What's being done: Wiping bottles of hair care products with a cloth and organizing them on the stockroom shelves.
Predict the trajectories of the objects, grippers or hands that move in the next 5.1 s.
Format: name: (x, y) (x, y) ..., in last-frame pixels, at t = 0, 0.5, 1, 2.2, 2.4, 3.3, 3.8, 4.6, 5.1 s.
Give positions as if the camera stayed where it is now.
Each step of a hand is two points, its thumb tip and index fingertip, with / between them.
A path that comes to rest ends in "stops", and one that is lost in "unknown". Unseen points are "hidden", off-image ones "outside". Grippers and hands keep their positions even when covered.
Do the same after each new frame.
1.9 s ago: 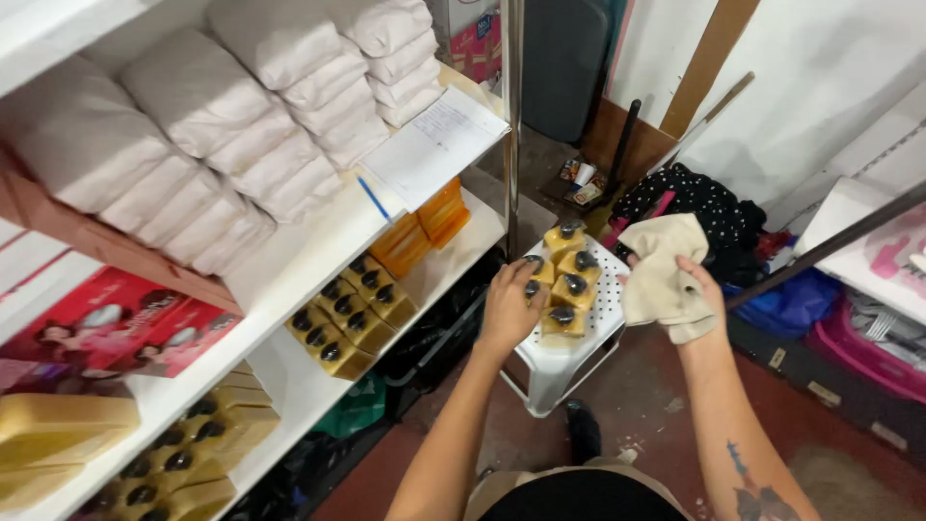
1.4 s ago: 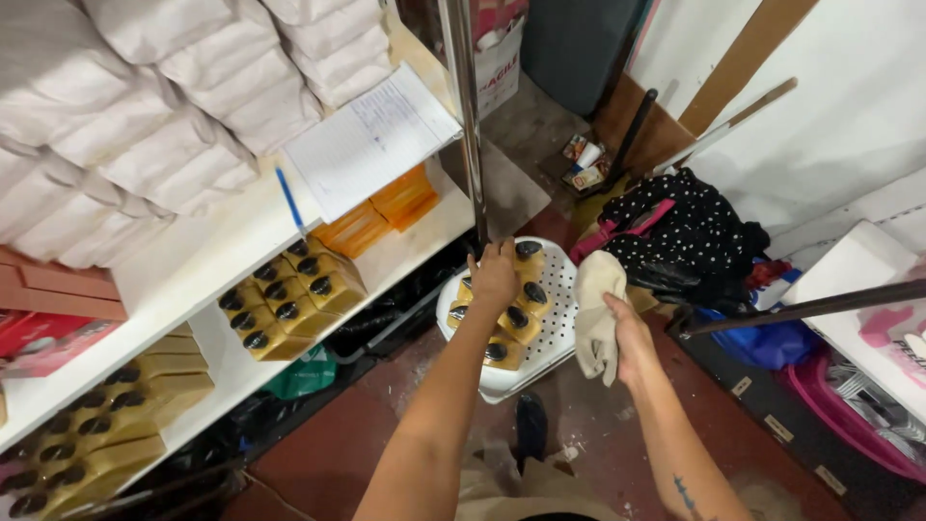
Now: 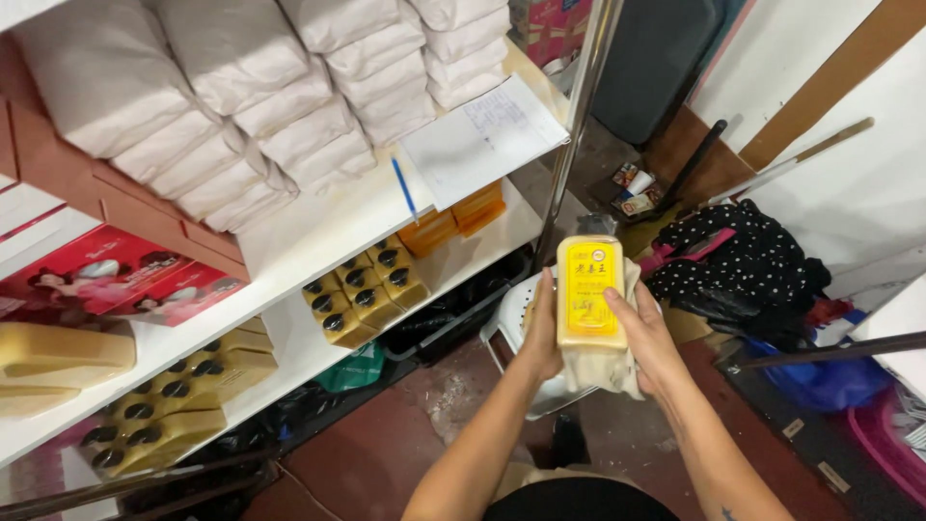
beige wiping cloth: (608, 369) (633, 260) (530, 267) (459, 337) (410, 284) (452, 365) (339, 388) (332, 398) (326, 351)
yellow pump bottle: (590, 292) (565, 302) (554, 323) (475, 283) (468, 331) (421, 321) (383, 319) (375, 313) (353, 348)
left hand: (544, 272)/(596, 278) (524, 281)/(573, 289) (526, 286)/(558, 287) (433, 300)/(477, 283) (420, 318)/(460, 304) (380, 332)/(387, 326) (334, 355)/(377, 319) (340, 345)/(371, 311) (319, 349)/(361, 317)
right hand: (610, 293)/(615, 276) (655, 263)/(660, 235) (529, 291)/(536, 256) (464, 367)/(473, 334) (420, 306)/(428, 267) (418, 337)/(418, 327) (356, 435)/(341, 372) (354, 442)/(337, 395) (308, 334)/(308, 293)

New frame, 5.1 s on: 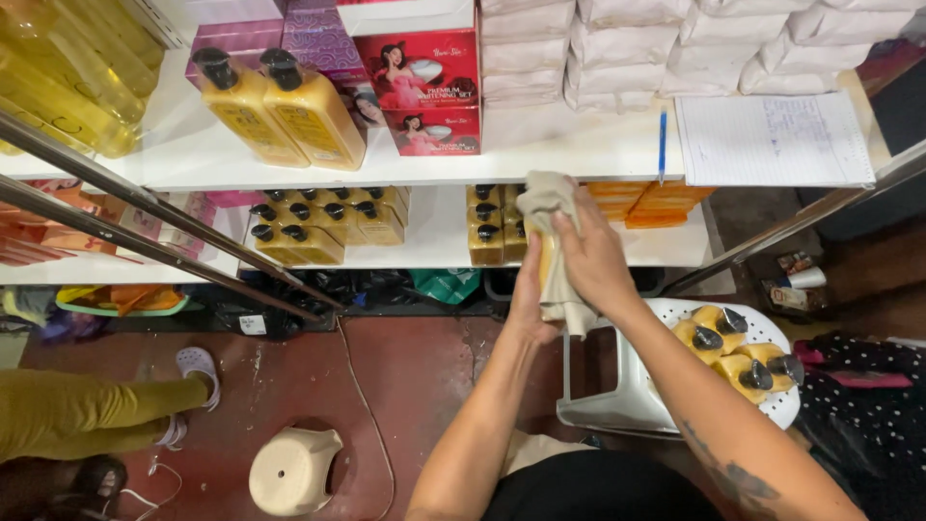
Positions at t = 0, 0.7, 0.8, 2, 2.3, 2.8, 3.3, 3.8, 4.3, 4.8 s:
beige wiping cloth: (554, 239) (609, 290) (608, 318) (586, 215) (572, 151) (560, 117) (557, 97) (644, 153) (829, 341) (797, 338)
yellow pump bottle: (541, 253) (572, 252) (570, 253) (556, 151) (542, 105) (530, 80) (524, 70) (516, 99) stops
left hand: (532, 235)/(575, 230) (558, 241)/(587, 235) (555, 240)/(583, 239) (586, 179)/(514, 141) (544, 130)/(501, 96) (514, 128)/(488, 89) (525, 143)/(506, 111) (567, 158)/(533, 117) (749, 278)/(762, 234) (761, 350)/(776, 314)
right hand: (558, 215)/(564, 181) (601, 267)/(605, 244) (602, 299)/(609, 271) (562, 214)/(587, 186) (549, 155)/(577, 121) (540, 128)/(562, 97) (535, 113)/(552, 100) (636, 141)/(666, 124) (827, 320)/(848, 309) (801, 361)/(816, 339)

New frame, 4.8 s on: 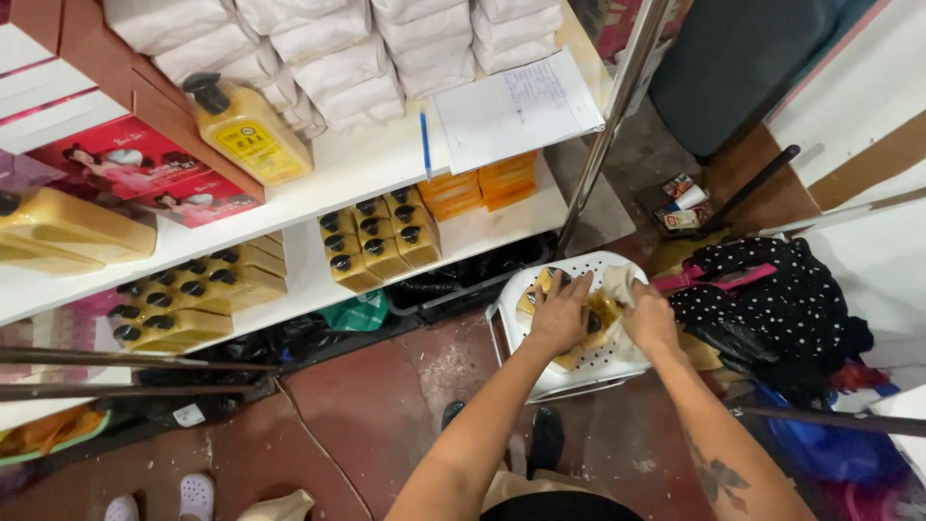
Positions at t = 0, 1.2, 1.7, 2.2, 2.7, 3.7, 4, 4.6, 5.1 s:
beige wiping cloth: (619, 285) (400, 322) (360, 274) (367, 338) (397, 289) (409, 326) (449, 326) (440, 286) (341, 306)
yellow pump bottle: (608, 307) (429, 334) (413, 333) (408, 304) (405, 339) (394, 304) (394, 307) (389, 293) (362, 272)
left hand: (584, 309)/(587, 272) (403, 297)/(452, 295) (380, 295)/(433, 284) (377, 301)/(430, 289) (381, 292)/(435, 280) (366, 291)/(419, 275) (391, 290)/(421, 277) (391, 280)/(393, 270) (350, 310)/(381, 271)
right hand: (627, 305)/(634, 281) (380, 341)/(407, 300) (359, 292)/(374, 250) (371, 359)/(384, 319) (394, 315)/(417, 275) (414, 351)/(431, 314) (442, 303)/(464, 294) (421, 283)/(427, 270) (345, 338)/(357, 280)

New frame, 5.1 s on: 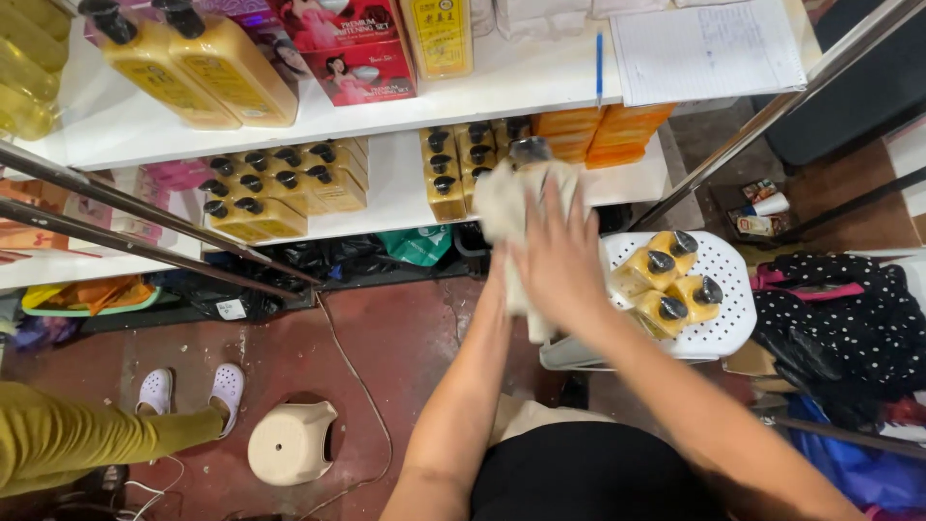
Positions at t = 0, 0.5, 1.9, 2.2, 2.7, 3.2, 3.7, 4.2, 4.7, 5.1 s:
beige wiping cloth: (512, 217) (548, 235) (535, 96) (528, 89) (573, 33) (771, 108) (718, 288) (766, 287) (821, 196) (586, 194)
yellow pump bottle: (538, 188) (510, 207) (511, 27) stops
yellow pump bottle: (696, 297) (696, 297) (696, 297) (696, 297) (696, 297) (696, 297) (713, 299) (729, 300) (745, 272) (570, 246)
left hand: (501, 227)/(535, 196) (498, 185)/(513, 180) (485, 85)/(438, 69) (478, 81)/(435, 71) (482, 76)/(439, 70) (597, 135)/(573, 101) (688, 260)/(694, 226) (693, 277)/(697, 242) (712, 222)/(743, 250) (540, 214)/(589, 218)
right hand: (510, 249)/(534, 194) (544, 221)/(539, 216) (513, 71)/(536, 37) (508, 64)/(533, 35) (567, 26)/(572, 18) (761, 99)/(769, 85) (704, 282)/(727, 278) (761, 294)/(776, 276) (807, 191)/(788, 173) (588, 220)/(580, 187)

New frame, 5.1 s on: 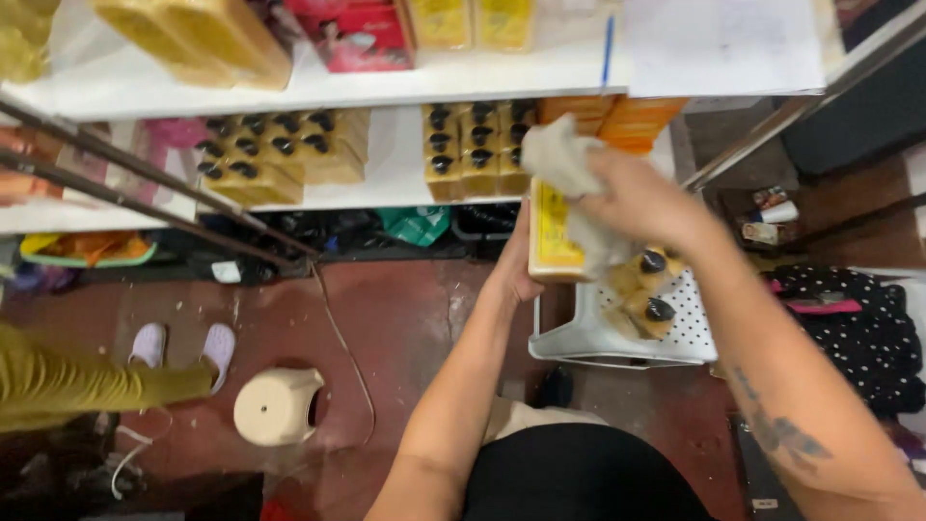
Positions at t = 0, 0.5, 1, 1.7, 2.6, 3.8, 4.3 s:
beige wiping cloth: (572, 174) (491, 167) (514, 225) (516, 221) (569, 207) (517, 245) (579, 118)
yellow pump bottle: (556, 229) (521, 247) (546, 199) (520, 183) (525, 181) (486, 183) (562, 56)
left hand: (529, 193)/(580, 201) (488, 203)/(531, 206) (508, 201)/(552, 207) (484, 177)/(540, 176) (510, 170)/(503, 166) (449, 159)/(515, 155) (548, 101)/(509, 59)
right hand: (571, 201)/(568, 167) (474, 184)/(488, 150) (506, 255)/(518, 223) (506, 259)/(524, 229) (546, 180)/(552, 171) (495, 233)/(533, 186) (528, 125)/(603, 73)

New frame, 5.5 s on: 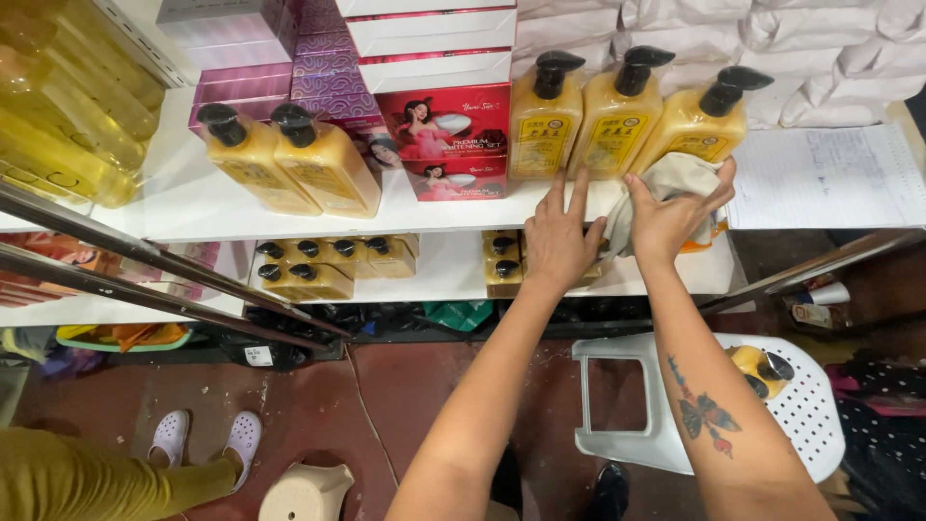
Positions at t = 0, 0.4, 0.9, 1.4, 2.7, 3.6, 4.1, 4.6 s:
beige wiping cloth: (668, 191) (669, 183) (660, 198) (866, 274) (867, 378) (790, 360) (573, 341) (587, 402)
yellow pump bottle: (692, 133) (686, 117) (686, 115) (658, 153) (658, 153) (658, 153) (658, 153) hidden
yellow pump bottle: (761, 368) (761, 368) (761, 368) (761, 368) (816, 374) (659, 381) (597, 386) (605, 331)
left hand: (606, 222)/(582, 167) (608, 227)/(583, 176) (613, 237)/(587, 186) (735, 280)/(720, 221) (770, 387)/(754, 352) (619, 351)/(667, 354) (558, 341)/(589, 345) (573, 354)/(587, 338)
right hand: (627, 177)/(726, 160) (622, 169)/(718, 143) (647, 221)/(697, 163) (893, 251)/(917, 230) (860, 367)/(880, 350) (780, 325)/(766, 312) (569, 368)/(570, 320) (590, 443)/(596, 392)

